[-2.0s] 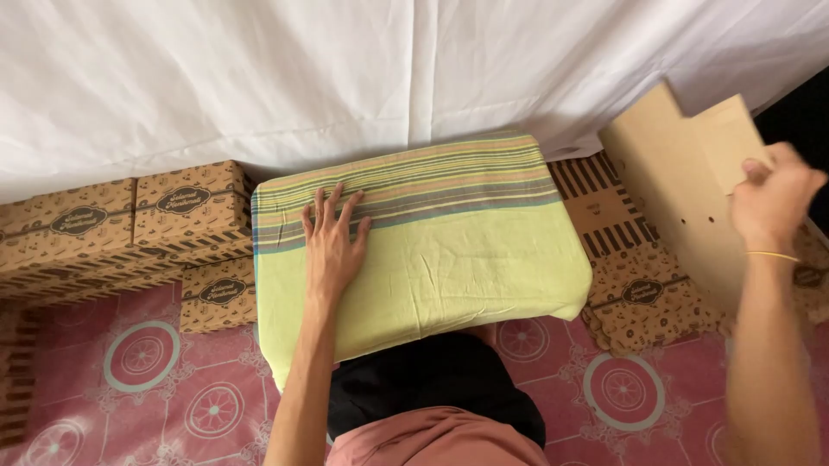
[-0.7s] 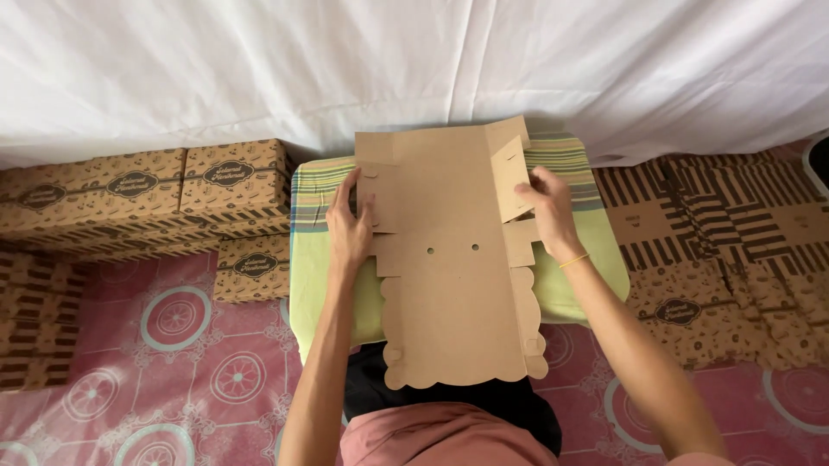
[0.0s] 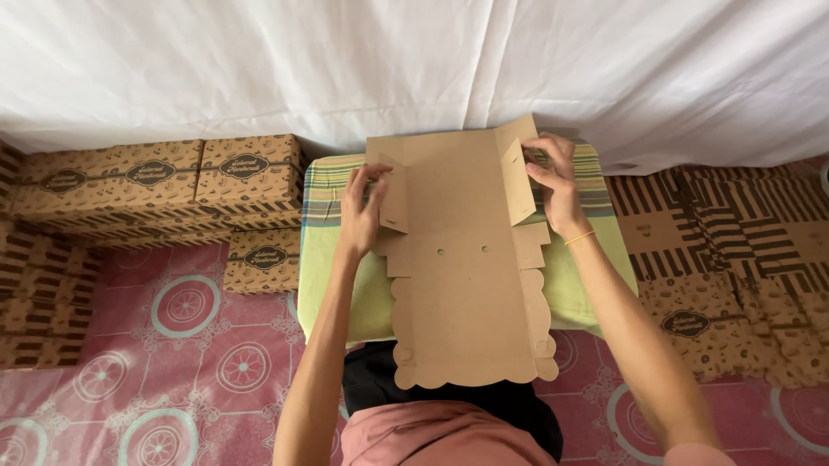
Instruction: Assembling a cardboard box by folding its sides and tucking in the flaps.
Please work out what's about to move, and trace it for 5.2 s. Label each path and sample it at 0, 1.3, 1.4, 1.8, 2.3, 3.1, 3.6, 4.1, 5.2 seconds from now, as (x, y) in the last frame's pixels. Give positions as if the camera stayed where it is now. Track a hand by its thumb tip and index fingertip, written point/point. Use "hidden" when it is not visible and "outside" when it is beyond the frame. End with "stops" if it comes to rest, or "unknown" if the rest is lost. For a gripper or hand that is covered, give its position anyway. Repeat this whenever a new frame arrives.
left hand: (385, 185)/(389, 168) (435, 157)/(424, 133) (435, 154)/(423, 132) (445, 165)/(432, 140) (461, 182)/(440, 151) (471, 188)/(453, 153) (438, 182)/(421, 143) (436, 286)/(411, 237) (460, 271)/(454, 235)
right hand: (528, 164)/(528, 148) (494, 168)/(485, 148) (483, 172)/(477, 152) (482, 188)/(468, 167) (467, 196)/(465, 158) (470, 216)/(472, 176) (524, 226)/(508, 193) (516, 282)/(512, 241) (468, 274)/(463, 240)

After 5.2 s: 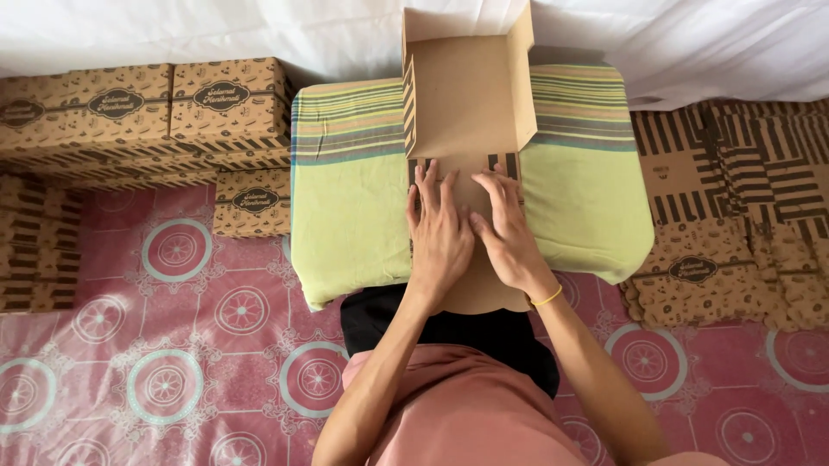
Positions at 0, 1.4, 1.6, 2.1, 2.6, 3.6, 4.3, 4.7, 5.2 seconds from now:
brown cardboard box with scalloped lid: (466, 175) (466, 177) (468, 177) (466, 179) (479, 172) (475, 127) (466, 124) (464, 123) (469, 109)
left hand: (465, 217)/(460, 176) (416, 234)/(425, 196) (406, 240)/(409, 199) (441, 235)/(445, 219) (412, 217)/(403, 161) (363, 169)/(316, 123) (373, 229)/(374, 203) (399, 225)/(379, 196) (400, 156)/(371, 138)
right hand: (475, 220)/(470, 182) (501, 218)/(493, 188) (536, 222)/(538, 194) (530, 227)/(528, 186) (563, 195)/(538, 142) (464, 65)/(458, 63) (523, 203)/(521, 182) (496, 252)/(504, 205) (517, 195)/(541, 159)

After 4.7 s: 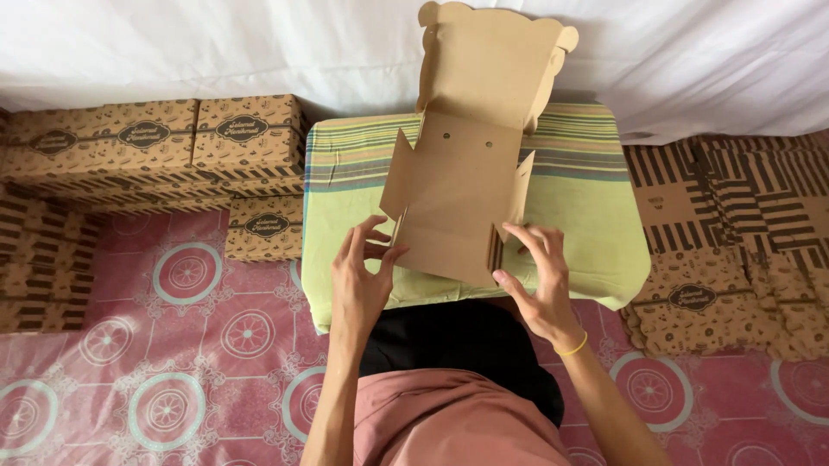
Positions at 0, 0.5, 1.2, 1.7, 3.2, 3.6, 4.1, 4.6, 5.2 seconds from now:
brown cardboard box with scalloped lid: (468, 153) (472, 141) (454, 141) (461, 125) stops
left hand: (406, 246)/(389, 219) (409, 182)/(382, 166) (403, 199)/(398, 191) (405, 158)/(405, 157) (373, 172)/(366, 150) (384, 177)/(357, 151) (393, 182)/(364, 148) (402, 180)/(365, 146) (401, 179)/(367, 147)
right hand: (498, 273)/(506, 228) (517, 219)/(539, 186) (535, 209)/(533, 189) (530, 174)/(529, 158) (422, 195)/(399, 177) stops

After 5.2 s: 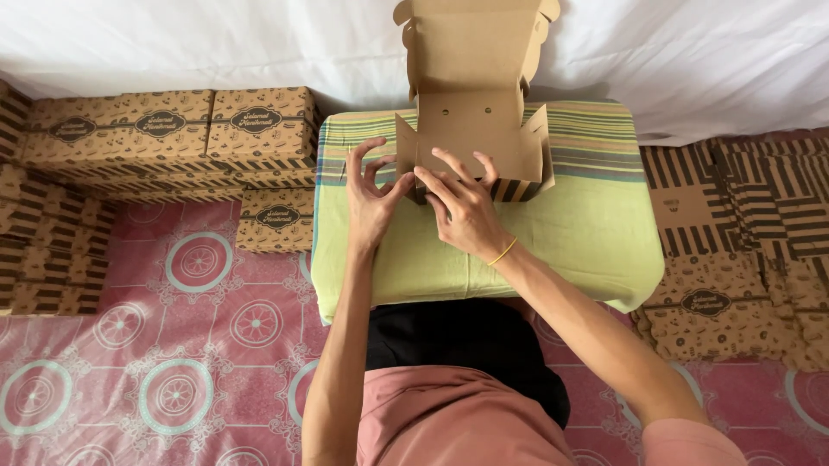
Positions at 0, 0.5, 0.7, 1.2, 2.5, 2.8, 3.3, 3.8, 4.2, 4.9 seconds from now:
left hand: (414, 174)/(381, 141) (407, 172)/(394, 150) (418, 172)/(413, 154) (414, 174)/(417, 159) (440, 186)/(427, 191) (441, 185)/(428, 187) (535, 198)/(529, 181) (547, 185)/(527, 165) (542, 182)/(530, 166) (540, 182)/(536, 173)
right hand: (429, 192)/(411, 171) (429, 193)/(416, 171) (442, 190)/(433, 171) (429, 177)/(417, 181) (558, 163)/(560, 152) (547, 173)/(543, 166) (537, 176)/(546, 159) (542, 178)/(540, 161) stops

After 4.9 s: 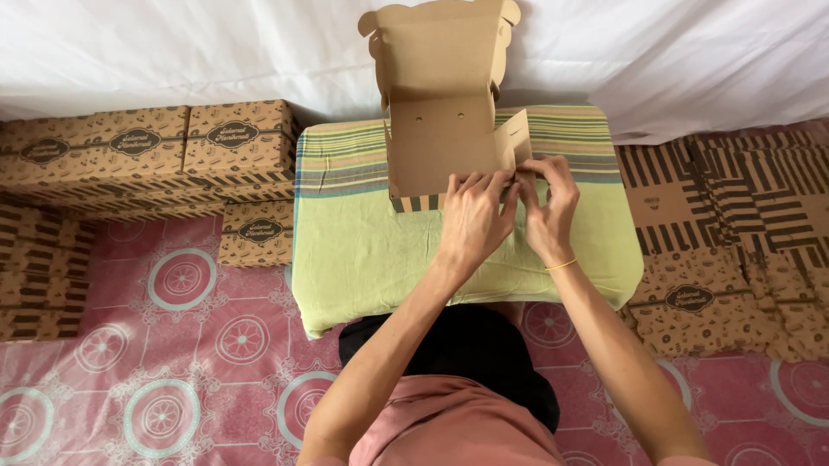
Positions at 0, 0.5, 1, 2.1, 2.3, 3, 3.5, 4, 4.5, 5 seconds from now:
left hand: (515, 187)/(510, 178) (515, 190)/(512, 185) (515, 185)/(510, 185) (508, 182)/(495, 151) (503, 183)/(491, 149) (508, 189)/(495, 151) (405, 163)/(384, 114) (382, 177)/(397, 120) (379, 171)/(384, 120) (387, 143)/(371, 116)
right hand: (519, 177)/(518, 168) (518, 177)/(519, 168) (518, 179)/(515, 170) (509, 183)/(511, 158) (505, 180)/(510, 170) (501, 189)/(508, 192) (501, 196)/(497, 174) (502, 174)/(497, 153) (504, 134)/(514, 108) (504, 135)/(501, 112)

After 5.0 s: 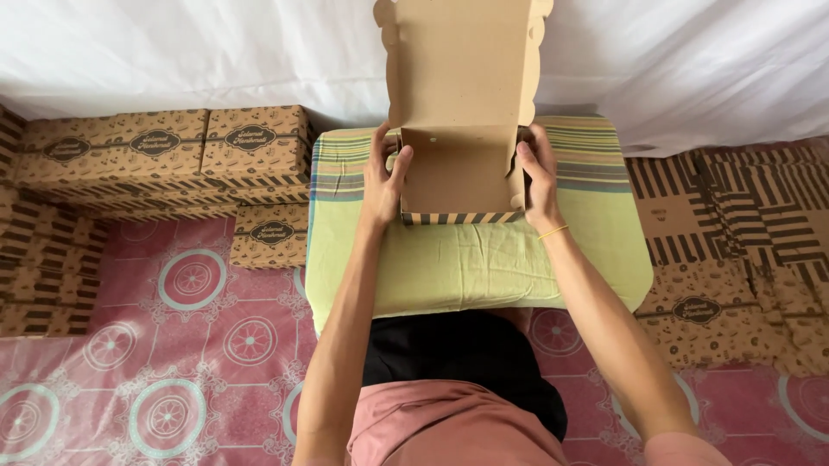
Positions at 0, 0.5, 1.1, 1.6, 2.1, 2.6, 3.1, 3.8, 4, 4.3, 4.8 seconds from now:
left hand: (405, 149)/(389, 123) (391, 145)/(395, 129) (381, 136)/(385, 123) (517, 150)/(534, 138) (510, 141)/(510, 140) (514, 146)/(515, 142) (513, 146)/(515, 141) (515, 147)/(516, 142) (514, 147)/(516, 142) (515, 147)/(517, 142) (508, 143)/(515, 137)
right hand: (519, 143)/(516, 121) (516, 147)/(510, 143) (514, 146)/(507, 147) (515, 143)/(507, 137) (523, 145)/(524, 132) (521, 147)/(521, 138) (527, 156)/(522, 146) (527, 161)/(523, 147) (526, 158)/(524, 145) (523, 150)/(524, 143) (519, 145)/(524, 142)

